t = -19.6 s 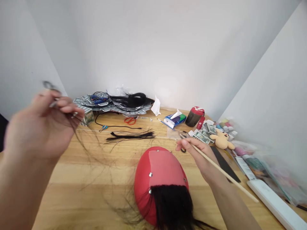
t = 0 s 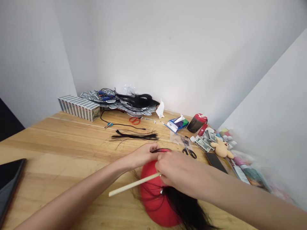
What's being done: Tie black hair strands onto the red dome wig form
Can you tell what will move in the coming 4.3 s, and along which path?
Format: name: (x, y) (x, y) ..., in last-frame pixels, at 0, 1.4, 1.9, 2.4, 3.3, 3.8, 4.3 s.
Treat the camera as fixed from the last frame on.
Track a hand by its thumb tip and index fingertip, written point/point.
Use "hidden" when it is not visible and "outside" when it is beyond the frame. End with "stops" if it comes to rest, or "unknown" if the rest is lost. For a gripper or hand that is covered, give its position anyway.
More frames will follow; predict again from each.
wooden-handled hook needle: (135, 184) (157, 192) (169, 167) (182, 144) (179, 149) (160, 148) (153, 150)
looped bunch of black hair strands: (159, 151) (163, 157) (163, 157) (163, 155) (164, 152) (160, 153) (160, 155)
red dome wig form with lace and hair: (166, 190) (176, 189) (176, 191) (178, 190) (181, 187) (180, 187) (178, 188)
left hand: (169, 153)/(165, 156) (174, 168)/(166, 163) (177, 169)/(164, 162) unknown
right hand: (165, 173)/(169, 182) (180, 184)/(176, 191) unknown

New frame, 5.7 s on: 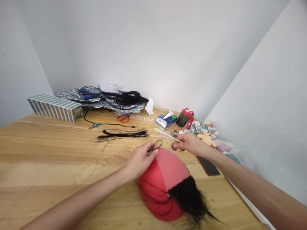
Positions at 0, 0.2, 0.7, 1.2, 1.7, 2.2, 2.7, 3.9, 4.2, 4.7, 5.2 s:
wooden-handled hook needle: (168, 135) (177, 132) (150, 176) (153, 173) (152, 174) (148, 189) (151, 207) (151, 148) (151, 148) (154, 147) (151, 146)
red dome wig form with lace and hair: (166, 184) (162, 181) (160, 182) (158, 181) (158, 182) (157, 182) (159, 181) (162, 180) stops
right hand: (171, 144)/(176, 148) (180, 142)/(181, 150) (167, 167)/(159, 171) (164, 168)/(158, 173) (163, 169)/(158, 173) (166, 178)/(159, 175) (166, 181)/(161, 180) (156, 163)/(161, 162) (156, 163)/(161, 164) (155, 157)/(161, 161) (153, 158)/(162, 161)

